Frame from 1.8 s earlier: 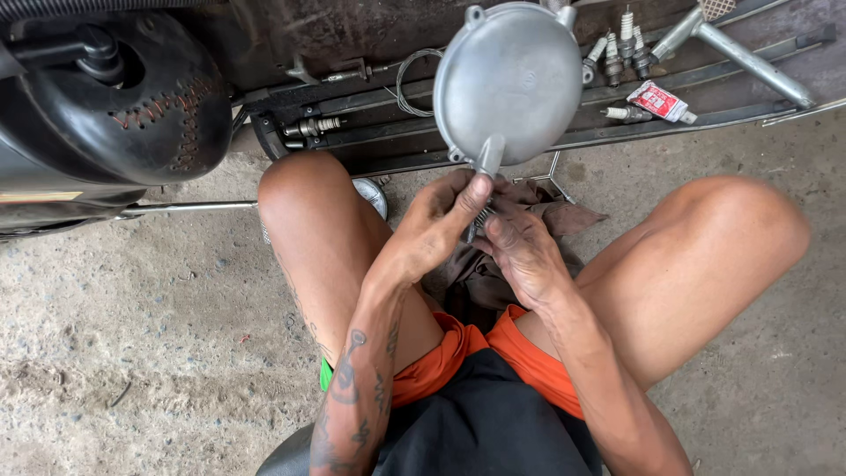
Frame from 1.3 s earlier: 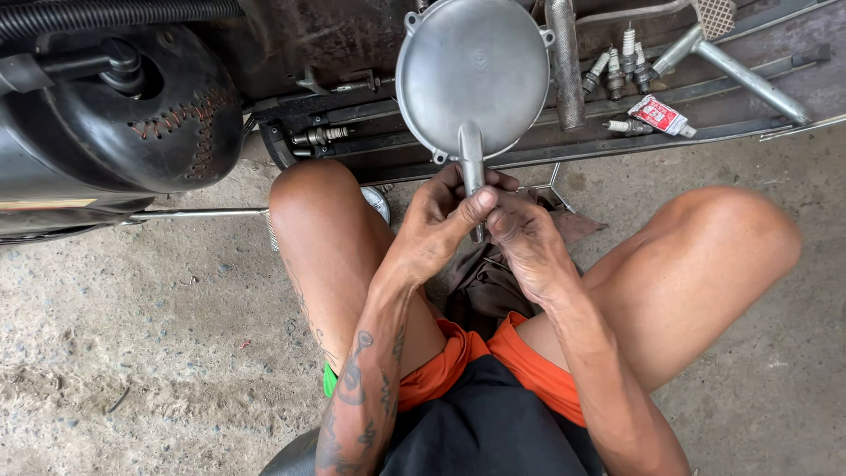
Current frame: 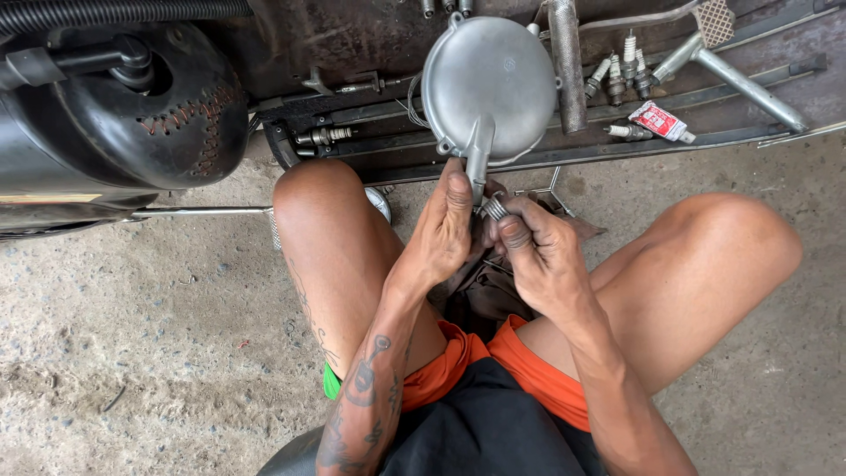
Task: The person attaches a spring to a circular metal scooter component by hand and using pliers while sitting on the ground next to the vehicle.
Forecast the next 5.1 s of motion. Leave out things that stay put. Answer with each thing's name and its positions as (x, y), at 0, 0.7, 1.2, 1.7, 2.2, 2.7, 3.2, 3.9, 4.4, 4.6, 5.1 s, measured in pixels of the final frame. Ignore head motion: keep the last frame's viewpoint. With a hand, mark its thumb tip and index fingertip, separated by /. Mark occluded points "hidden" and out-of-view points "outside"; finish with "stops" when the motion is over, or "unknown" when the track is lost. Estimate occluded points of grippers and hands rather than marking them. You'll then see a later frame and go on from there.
round silver metal clutch cover: (488, 91) (508, 70) (527, 69) (515, 69) (522, 75) (510, 77) (490, 151) (485, 140) stops
small metal coil spring: (494, 209) (497, 210) (505, 218) (490, 218) (490, 217) (483, 207) (507, 267) (484, 229) stops
left hand: (463, 160)/(505, 178) (473, 180)/(495, 177) (493, 199)/(497, 189) (463, 192)/(494, 187) (482, 211)/(502, 188) (469, 183)/(498, 182) (495, 251)/(504, 240) (464, 216)/(487, 207) (463, 212)/(493, 226) (469, 214)/(495, 219) (477, 213)/(492, 223)
right hand: (505, 214)/(491, 236) (504, 213)/(496, 234) (516, 217)/(503, 240) (496, 225)/(497, 214) (490, 233)/(506, 211) (513, 214)/(522, 196) (553, 196)/(538, 188) (502, 181)/(499, 202) (498, 178)/(488, 199) (518, 194)/(515, 200) (489, 238)/(485, 219)

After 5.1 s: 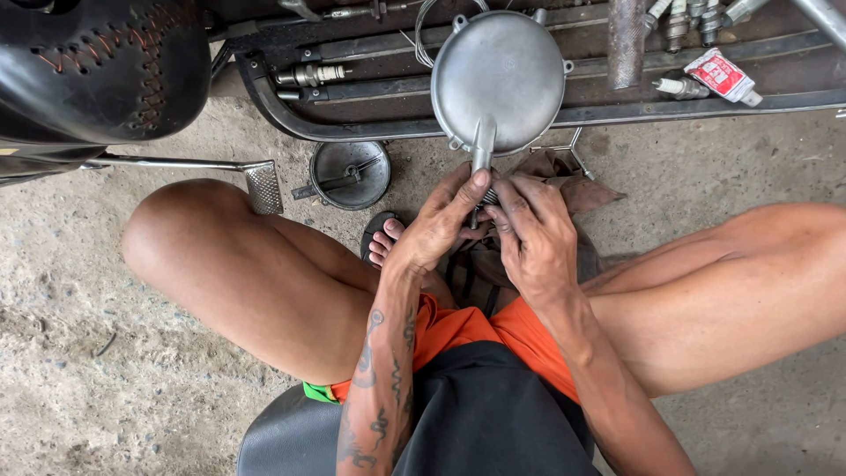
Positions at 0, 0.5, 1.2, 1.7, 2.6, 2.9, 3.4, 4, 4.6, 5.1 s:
round silver metal clutch cover: (498, 85) (500, 80) (495, 77) (502, 84) (507, 90) (511, 93) (512, 107) (495, 102) stops
small metal coil spring: (488, 196) (489, 192) (453, 182) (459, 187) (466, 193) (483, 202) (493, 204) (471, 211) stops
left hand: (480, 174)/(496, 186) (473, 167)/(501, 184) (466, 183)/(471, 163) (423, 168)/(476, 162) (480, 163)/(486, 180) (496, 170)/(487, 189) (446, 158)/(498, 206) (425, 159)/(494, 178) (448, 166)/(481, 204) (471, 196)/(489, 188)
right hand: (491, 204)/(489, 182) (491, 200)/(492, 177) (550, 179)/(538, 167) (529, 203)/(520, 204) (548, 220)/(553, 218) (570, 222)/(571, 222) (485, 210)/(491, 184) (468, 214)/(474, 214) (461, 211)/(471, 231) (468, 206)/(470, 236)

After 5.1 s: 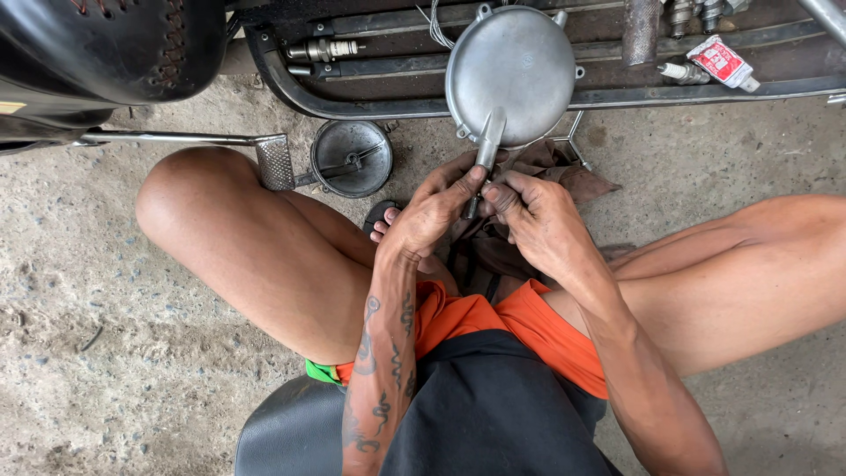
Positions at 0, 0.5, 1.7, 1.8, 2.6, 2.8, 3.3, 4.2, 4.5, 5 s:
round silver metal clutch cover: (510, 78) (512, 81) (517, 77) (517, 75) (517, 76) (516, 78) (516, 72) (530, 63) (531, 62) (538, 67)
small metal coil spring: (485, 189) (483, 190) (487, 180) (487, 179) (495, 177) (489, 182) (491, 180) (507, 171) (507, 170) hidden
left hand: (488, 171)/(504, 165) (474, 181)/(496, 156) (477, 174)/(495, 173) (480, 174)/(496, 172) (483, 176)/(499, 159) (484, 178)/(497, 160) (484, 172)/(498, 164) (507, 138)/(516, 157) (488, 143)/(513, 165) (517, 164)/(520, 183)
right hand: (486, 180)/(486, 212) (484, 181)/(487, 211) (497, 176)/(490, 206) (492, 173)/(486, 203) (502, 166)/(498, 202) (499, 160)/(494, 197) (497, 164)/(500, 173) (518, 172)/(524, 159) (517, 172)/(531, 154) (556, 172)/(547, 161)

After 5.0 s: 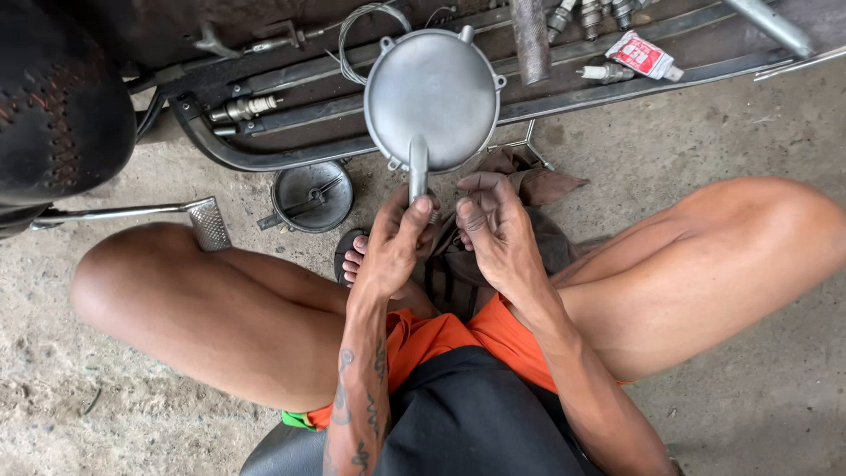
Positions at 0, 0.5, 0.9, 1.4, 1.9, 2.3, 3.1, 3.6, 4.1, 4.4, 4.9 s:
round silver metal clutch cover: (431, 102) (414, 54) (443, 135) (610, 295) (592, 219) (548, 228) (551, 243) (568, 222) (565, 245) (562, 245) (556, 250)
small metal coil spring: hidden hidden hidden (573, 444) (582, 362) (555, 422) (533, 408) (545, 395) (542, 374) (547, 382) (555, 397)
left hand: (427, 197)/(440, 212) (427, 193)/(439, 198) (463, 291)/(471, 279) (556, 421)/(562, 398) (560, 335)/(566, 326) (522, 391)/(551, 372) (554, 433)/(533, 336) (582, 428)/(541, 344) (549, 431)/(542, 331) (542, 392)/(545, 358) (544, 403)/(559, 337)
right hand: (466, 199)/(462, 187) (432, 190)/(420, 176) (467, 316)/(453, 309) (583, 461)/(567, 456) (591, 364)/(595, 393) (587, 433)/(563, 413) (550, 431)/(547, 424) (564, 403)/(558, 422) (545, 403)/(580, 414) (545, 405)/(551, 403) (567, 411)/(572, 410)

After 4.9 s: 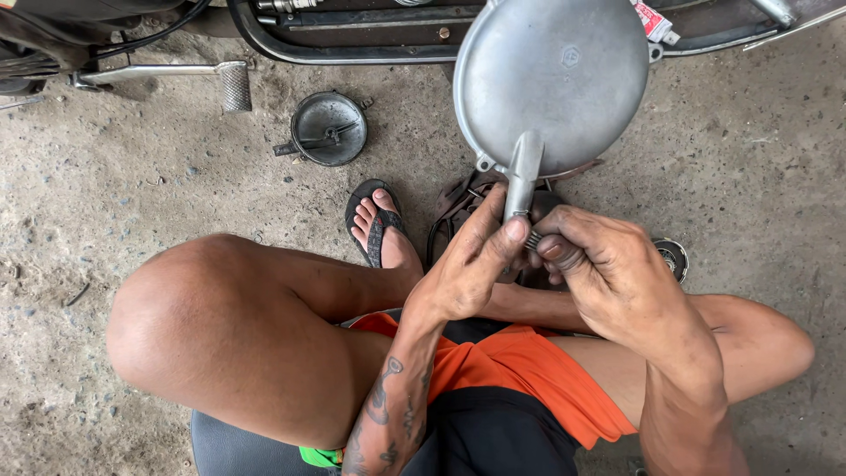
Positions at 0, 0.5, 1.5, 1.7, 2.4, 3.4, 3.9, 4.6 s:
round silver metal clutch cover: (551, 79) (570, 91) (566, 69) (554, 54) (521, 53) (527, 78) (540, 85) (552, 81)
small metal coil spring: (533, 239) (530, 239) (526, 238) (519, 228) (510, 216) (495, 208) (508, 218) (528, 233)
left hand: (521, 226)/(544, 199) (532, 230)/(544, 225) (567, 269)/(531, 214) (557, 257)/(527, 211) (532, 220)/(530, 186) (519, 220)/(523, 213) (527, 223)/(527, 221) (564, 270)/(530, 212)
right hand: (542, 241)/(547, 263) (545, 249)/(554, 266) (545, 239)/(529, 258) (540, 225)/(518, 236) (525, 218)/(536, 215) (508, 211)/(501, 198) (521, 228)/(508, 219) (538, 236)/(538, 263)

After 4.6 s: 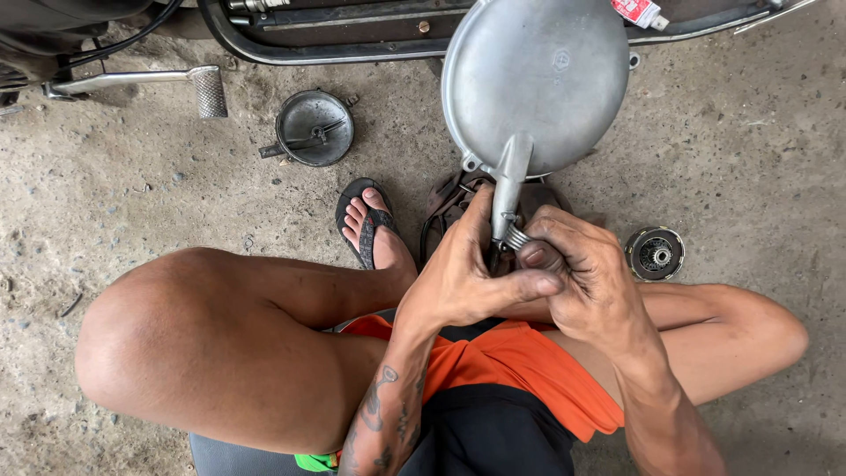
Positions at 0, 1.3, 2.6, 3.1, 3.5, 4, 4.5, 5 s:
round silver metal clutch cover: (535, 79) (491, 70) (311, 52) (296, 61) (281, 58) (273, 65) (316, 62) (393, 31)
small metal coil spring: (516, 238) (501, 236) (392, 215) (381, 219) (378, 210) (438, 169) (483, 118) (487, 67)
black-handled pliers: hidden hidden hidden (449, 265) (417, 316) (402, 325) (543, 198) (505, 179)
left hand: (552, 277)/(519, 215) (480, 224)/(511, 226) (352, 207)/(391, 195) (337, 210)/(383, 198) (339, 207)/(386, 192) (354, 212)/(377, 219) (368, 197)/(398, 191) (397, 173)/(449, 163)
right hand: (526, 242)/(527, 268) (514, 244)/(520, 215) (394, 198)/(408, 201) (487, 294)/(492, 292) (470, 374)/(435, 344) (482, 392)/(453, 362) (537, 230)/(536, 223) (489, 132)/(498, 114)

